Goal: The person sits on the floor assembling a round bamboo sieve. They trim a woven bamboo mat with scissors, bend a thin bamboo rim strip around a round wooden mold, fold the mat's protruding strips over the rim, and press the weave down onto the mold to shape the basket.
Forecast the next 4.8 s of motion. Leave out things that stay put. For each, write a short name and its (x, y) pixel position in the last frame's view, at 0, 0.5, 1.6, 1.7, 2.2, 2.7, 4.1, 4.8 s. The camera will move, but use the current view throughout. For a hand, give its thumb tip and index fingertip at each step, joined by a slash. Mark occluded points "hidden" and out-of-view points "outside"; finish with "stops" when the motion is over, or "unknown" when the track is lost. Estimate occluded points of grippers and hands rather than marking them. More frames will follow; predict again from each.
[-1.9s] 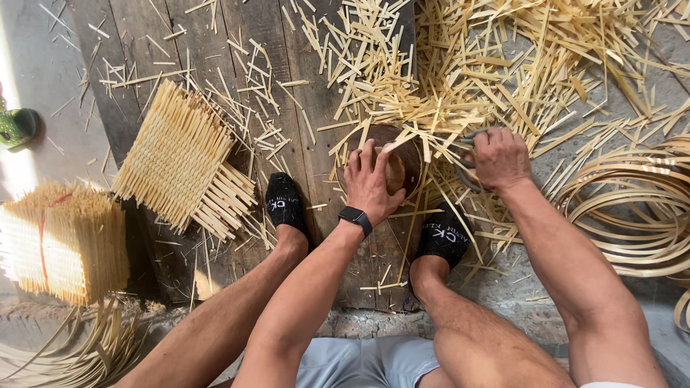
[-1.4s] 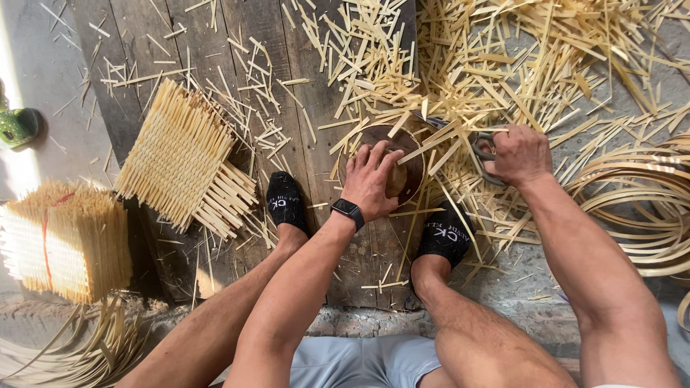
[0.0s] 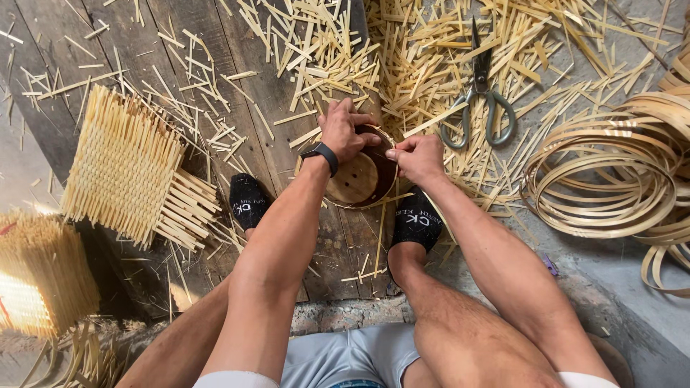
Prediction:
round wooden mold: (358, 170) (351, 166) (354, 159) (354, 158) (353, 159) (362, 150) (415, 155) (343, 128)
round woven bamboo basket: (358, 170) (351, 166) (356, 157) (357, 156) (355, 157) (362, 132) outside outside
left hand: (381, 144)/(374, 122) (320, 146)/(316, 141) (338, 173)/(338, 179) (337, 174)/(337, 180) (341, 183)/(337, 180) (345, 169)/(336, 144) (292, 32)/(306, 43) (200, 142)/(196, 121)
right hand: (389, 151)/(393, 153) (387, 172)/(395, 160) (385, 179)/(385, 183) (383, 178)/(384, 182) (386, 169)/(395, 171) (358, 169)/(377, 134) (434, 170)/(413, 148) (376, 145)/(375, 147)

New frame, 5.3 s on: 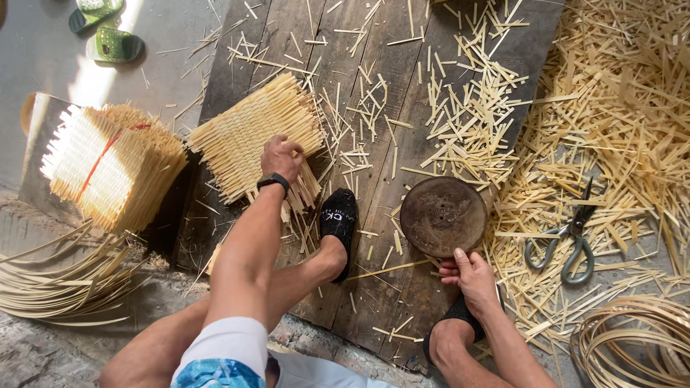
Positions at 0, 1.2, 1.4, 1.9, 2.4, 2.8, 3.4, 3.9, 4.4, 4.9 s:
woven bamboo mat: (257, 137) (445, 224) (445, 226) (444, 227) (437, 226) (438, 231) (451, 230) stops
thin bamboo rim hoop: hidden hidden hidden hidden hidden hidden outside outside (550, 378) (518, 371)
left hand: (302, 155)/(302, 154) (408, 267)/(445, 230) (412, 265)/(446, 231) (410, 260)/(446, 233) (404, 273)/(437, 239) (412, 270)/(436, 236) (419, 275)/(429, 244) (488, 268)/(487, 245) (515, 268)/(528, 280) (489, 225)/(471, 277)
right hand: (458, 250)/(451, 256) (481, 246)/(484, 245) (482, 247)/(484, 244) (480, 249)/(483, 247) (520, 276)/(529, 271) outside outside outside (548, 316)/(569, 297) (495, 282)/(507, 280)

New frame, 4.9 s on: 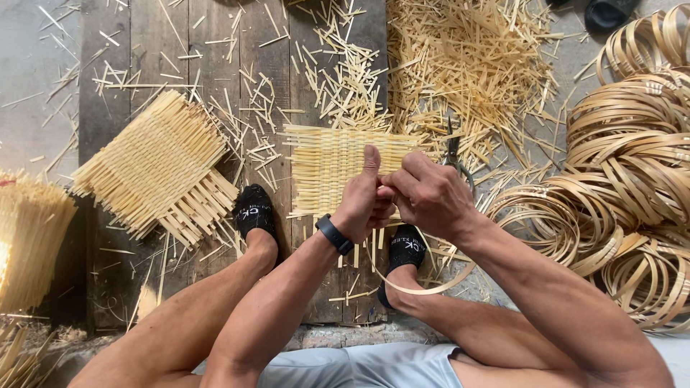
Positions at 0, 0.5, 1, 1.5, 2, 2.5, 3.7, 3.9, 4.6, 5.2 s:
woven bamboo mat: (345, 172) (345, 172) (345, 172) (345, 172) (345, 172) (345, 172) (361, 167) (361, 171) (364, 175) (354, 183)
thin bamboo rim hoop: (423, 246) (375, 198) (370, 187) (351, 181) (348, 185) (347, 183) (360, 184) (362, 187) (360, 190) (352, 195)
left hand: (369, 149)/(372, 195) (327, 137)/(334, 153) (316, 132)/(318, 149) (312, 175)/(310, 173) (310, 183)/(305, 174) (310, 184)/(306, 176) (354, 154)/(355, 149) (351, 160)/(351, 157) (352, 154)/(355, 152) (354, 153)/(352, 159)
right hand: (386, 188)/(393, 182) (433, 145)/(409, 148) (421, 147)/(403, 166) (388, 183)/(388, 171) (383, 185)/(387, 176) (383, 181)/(386, 178) (330, 225)/(332, 183) (333, 224)/(334, 189) (341, 208)/(341, 193) (361, 156)/(362, 168)

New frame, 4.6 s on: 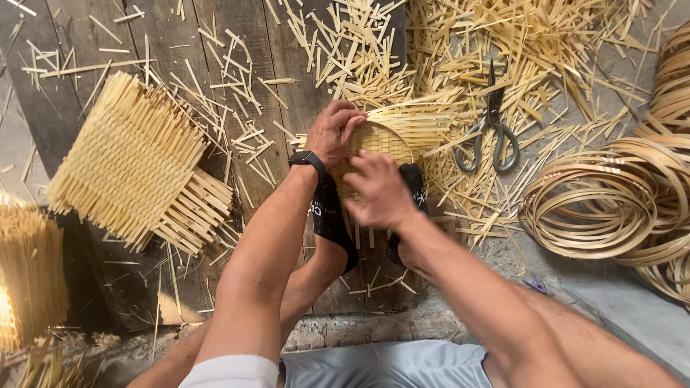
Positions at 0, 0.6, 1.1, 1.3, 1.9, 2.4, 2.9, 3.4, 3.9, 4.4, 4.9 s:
metal scissors: (492, 121) (492, 121) (492, 121) (492, 121) (483, 119) (509, 177) (532, 80) (462, 187) (444, 167) (428, 143) (417, 143)
round wooden mold: hidden hidden hidden hidden (354, 153) (366, 152) (358, 161) (368, 154) (382, 159) (382, 161) (376, 159)
woven bamboo mat: (377, 156) (367, 160) (379, 187) (418, 145) (369, 155) (380, 154) (377, 159) (384, 154) (395, 159) stops
thin bamboo rim hoop: (373, 164) (364, 169) (370, 163) (388, 112) hidden hidden hidden hidden hidden hidden hidden
heap of bamboo offcuts: (501, 54) (501, 54) (501, 54) (501, 54) (501, 54) (501, 54) outside (662, 17) stops
left hand: (360, 119)/(364, 115) (362, 116)/(361, 122) (381, 136)/(367, 94) (374, 134)/(364, 108) (374, 178)/(347, 138) (388, 186)/(369, 127) (383, 182)/(349, 140) (392, 174)/(363, 132) (399, 184)/(384, 135) (389, 191)/(389, 138) (389, 185)/(364, 136)
right hand: (351, 191)/(351, 173) (372, 117)/(374, 132) (552, 159)/(562, 156) (508, 166)/(512, 162) (468, 152)/(492, 135) (498, 197)/(507, 202) (518, 97)/(531, 105) (451, 205)/(468, 190) (461, 178)/(469, 173) (452, 149)/(463, 146) (448, 138)/(449, 142)

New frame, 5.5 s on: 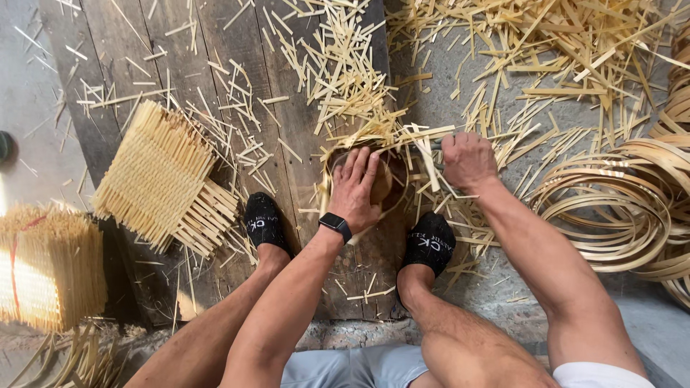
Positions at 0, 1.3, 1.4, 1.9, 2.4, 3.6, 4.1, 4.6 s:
metal scissors: (420, 145) (403, 148) (408, 154) (418, 161) (428, 175) (431, 159) (430, 161) (452, 151)
left hand: (372, 203)/(375, 152) (364, 213)/(385, 166) (359, 214)/(387, 170) (380, 200)/(365, 154) (382, 201)/(372, 154) (389, 199)/(374, 149) (377, 207)/(383, 157) (373, 214)/(386, 165)
right hand: (457, 149)/(458, 153) (448, 156)/(450, 147) (443, 152)/(445, 148) (441, 160)/(446, 150) (452, 179)/(462, 168) (449, 170)/(465, 153) (445, 172)/(463, 155) (458, 155)/(473, 162)

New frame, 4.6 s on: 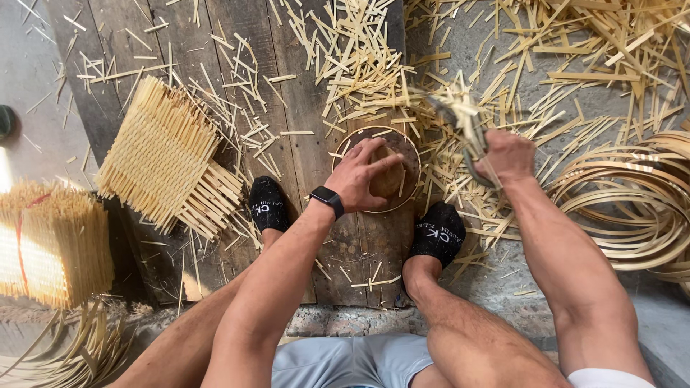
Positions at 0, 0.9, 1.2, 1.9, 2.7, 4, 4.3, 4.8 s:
metal scissors: (469, 138) (507, 108) stops
round wooden mold: (377, 169) (382, 182) (380, 176) (380, 172) (393, 169) (458, 193) (442, 187) (366, 149)
woven bamboo mat: (377, 169) (382, 182) (380, 176) (381, 174) (383, 162) (270, 11) outside hidden
thin bamboo rim hoop: (377, 169) (382, 182) (380, 176) (381, 175) (383, 162) (270, 11) outside hidden
left hand: (382, 202)/(397, 151) (397, 138)/(390, 133) (341, 155)/(338, 153) (357, 187)/(358, 189) (369, 190)/(363, 164) (241, 35)/(254, 40) (315, 40)/(322, 65) (314, 145)/(308, 126)
right hand: (473, 142)/(489, 150) (420, 171)/(425, 178) (456, 150)/(463, 134) (415, 192)/(410, 194) (399, 195)/(417, 159) (480, 200)/(464, 184) (465, 192)/(445, 179) (392, 154)/(391, 151)

